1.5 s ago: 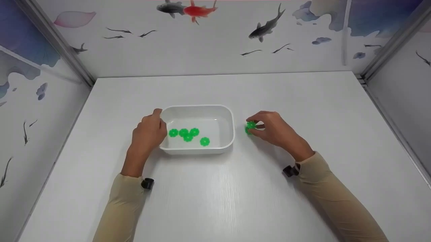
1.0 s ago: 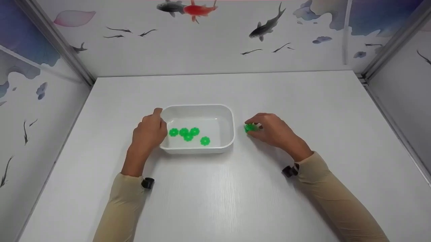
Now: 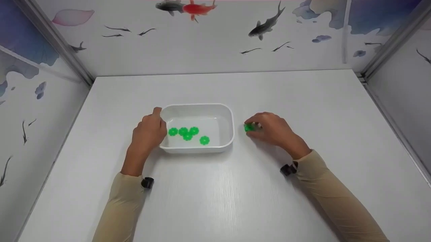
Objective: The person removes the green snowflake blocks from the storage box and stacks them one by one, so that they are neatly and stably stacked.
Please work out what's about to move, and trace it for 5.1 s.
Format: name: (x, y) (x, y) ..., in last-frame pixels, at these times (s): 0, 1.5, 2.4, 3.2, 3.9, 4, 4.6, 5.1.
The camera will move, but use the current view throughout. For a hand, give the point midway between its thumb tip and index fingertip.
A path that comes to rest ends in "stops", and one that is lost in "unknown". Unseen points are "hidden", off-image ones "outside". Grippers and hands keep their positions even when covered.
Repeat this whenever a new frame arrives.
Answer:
right hand: (250, 131) (249, 130) (249, 126) (247, 116) (237, 115) (236, 116) (220, 118) (207, 129)

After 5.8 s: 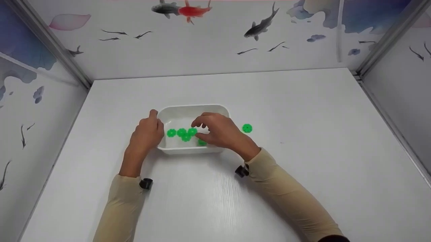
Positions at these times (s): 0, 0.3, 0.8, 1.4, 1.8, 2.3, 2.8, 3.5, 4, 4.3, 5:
right hand: (199, 132) (199, 139) (200, 142) (200, 140) (202, 141) (205, 141) (203, 139) (209, 140) (209, 139) (209, 139) (207, 142)

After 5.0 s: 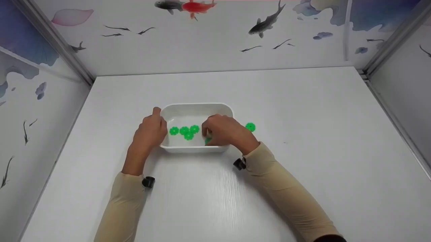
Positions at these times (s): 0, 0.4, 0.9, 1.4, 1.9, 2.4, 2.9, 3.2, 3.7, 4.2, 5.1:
green snowflake block: (207, 140) (208, 140) (205, 135) (204, 130) (203, 127) (208, 125) (225, 121) (234, 119) (244, 121) (250, 120) (251, 125)
right hand: (209, 141) (211, 140) (209, 135) (208, 130) (206, 128) (211, 128) (229, 123) (238, 119) (250, 121) (255, 120) (256, 124)

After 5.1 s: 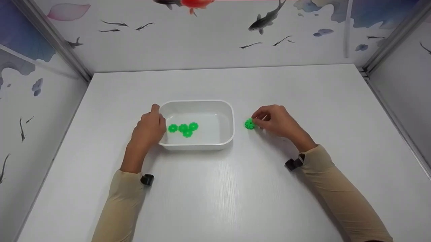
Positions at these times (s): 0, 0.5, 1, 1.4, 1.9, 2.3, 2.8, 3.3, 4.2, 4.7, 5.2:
right hand: (256, 122) (252, 126) (250, 127) (250, 127) (246, 116) (237, 107) (218, 110) (204, 122) (196, 129) (196, 129) (199, 127)

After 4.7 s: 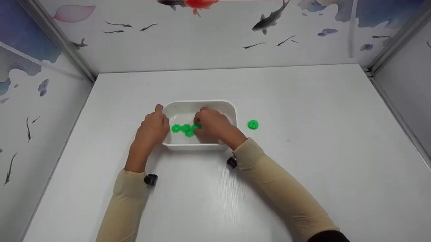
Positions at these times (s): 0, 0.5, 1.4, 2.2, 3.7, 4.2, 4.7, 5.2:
green snowflake block: (197, 126) (198, 125) (200, 122) (214, 118) (254, 123) stops
right hand: (199, 129) (202, 128) (199, 125) (214, 122) (255, 126) (254, 127) (253, 127) (247, 110)

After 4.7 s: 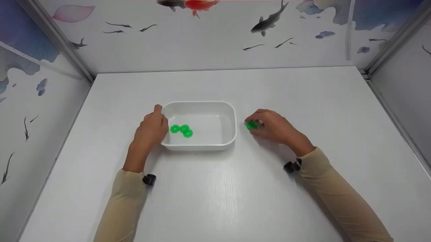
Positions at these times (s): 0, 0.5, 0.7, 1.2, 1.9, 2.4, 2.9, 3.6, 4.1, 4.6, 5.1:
right hand: (251, 128) (246, 111) (240, 109) (223, 114) (202, 121) (193, 129) (189, 133) (187, 129) (190, 132) stops

